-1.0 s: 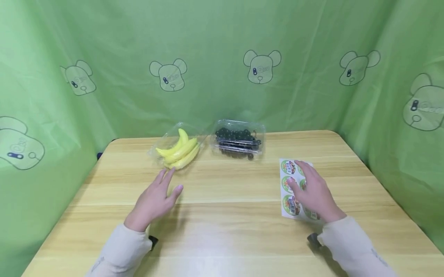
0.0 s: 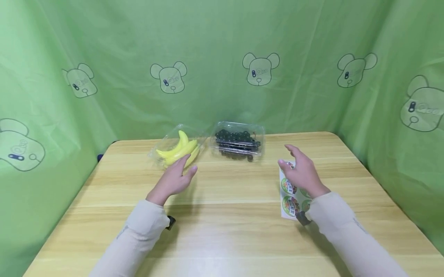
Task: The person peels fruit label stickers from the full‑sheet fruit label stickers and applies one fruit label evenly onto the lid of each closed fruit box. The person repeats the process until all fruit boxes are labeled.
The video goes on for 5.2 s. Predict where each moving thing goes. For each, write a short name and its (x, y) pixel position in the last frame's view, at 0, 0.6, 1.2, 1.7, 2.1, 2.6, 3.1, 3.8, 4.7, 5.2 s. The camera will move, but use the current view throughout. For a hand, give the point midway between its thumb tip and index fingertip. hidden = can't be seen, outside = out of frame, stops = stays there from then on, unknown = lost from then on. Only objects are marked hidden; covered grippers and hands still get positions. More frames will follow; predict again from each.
left hand: (205, 159) (208, 153) (215, 148) (218, 144) (218, 142) (220, 139) stops
right hand: (293, 152) (287, 148) (286, 145) (282, 145) (279, 145) (277, 143) (273, 145) (271, 145) (273, 149) (273, 153)

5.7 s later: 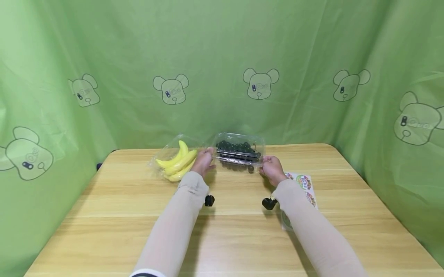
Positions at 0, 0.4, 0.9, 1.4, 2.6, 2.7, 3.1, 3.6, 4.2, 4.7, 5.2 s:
clear plastic box of dark grapes: (239, 153) (239, 154) (239, 153) (240, 153) (242, 153) (242, 153) (242, 154) (242, 155) (242, 158) (240, 161) (239, 163)
left hand: (224, 148) (223, 150) (221, 152) (223, 151) (224, 152) (224, 152) (225, 154) (225, 157) (224, 159) (222, 162) (221, 166)
right hand: (273, 162) (273, 161) (274, 161) (275, 161) (278, 160) (278, 161) (279, 162) (281, 163) (282, 165) stops

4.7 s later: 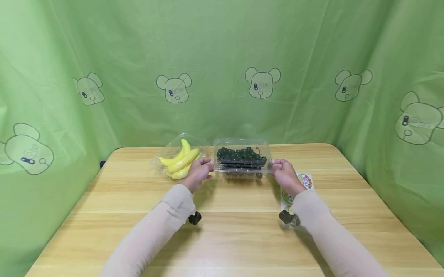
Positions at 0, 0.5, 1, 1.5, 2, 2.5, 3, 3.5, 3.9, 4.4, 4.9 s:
clear plastic box of dark grapes: (241, 159) (240, 161) (239, 164) (238, 167) (236, 172) (235, 177) (234, 180) (234, 183) stops
left hand: (224, 161) (222, 164) (220, 169) (218, 174) (215, 180) (214, 185) (213, 189) (212, 191) (212, 192) stops
right hand: (282, 165) (282, 166) (282, 170) (281, 173) (280, 178) (280, 184) (279, 188) (279, 190) (279, 192) stops

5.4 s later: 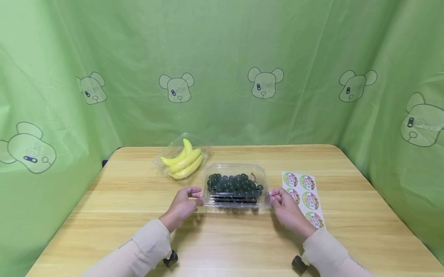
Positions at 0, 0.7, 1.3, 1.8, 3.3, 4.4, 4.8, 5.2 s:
right hand: (281, 196) (280, 196) (280, 195) (281, 194) (302, 200) (307, 207) (305, 203) (305, 200)

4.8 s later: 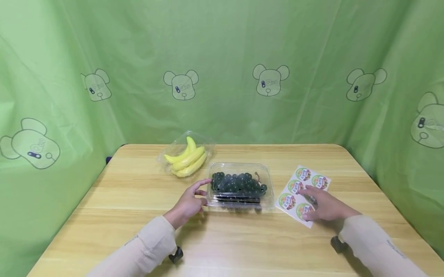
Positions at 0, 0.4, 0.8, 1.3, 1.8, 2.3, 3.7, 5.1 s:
sheet of round fruit label stickers: (303, 195) (303, 192) (305, 188) (305, 185) stops
left hand: (219, 190) (220, 191) (220, 191) (220, 191) (220, 191) (220, 191) (218, 186) (275, 181)
right hand: (310, 204) (310, 200) (307, 196) (308, 192) (310, 189) stops

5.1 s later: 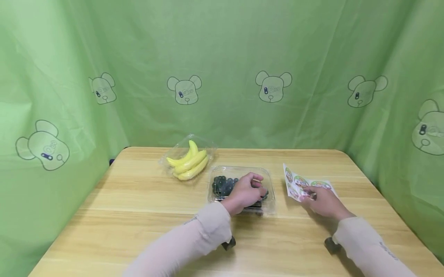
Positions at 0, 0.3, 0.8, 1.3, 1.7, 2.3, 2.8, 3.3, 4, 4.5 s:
left hand: (276, 185) (290, 185) (306, 193) (304, 201) (304, 194) (305, 192) (306, 197) (306, 195) (309, 199) (310, 199)
right hand: (311, 193) (310, 193) (311, 194) (312, 195) (314, 195) (318, 195) (317, 199) (319, 203) (322, 204) (319, 191)

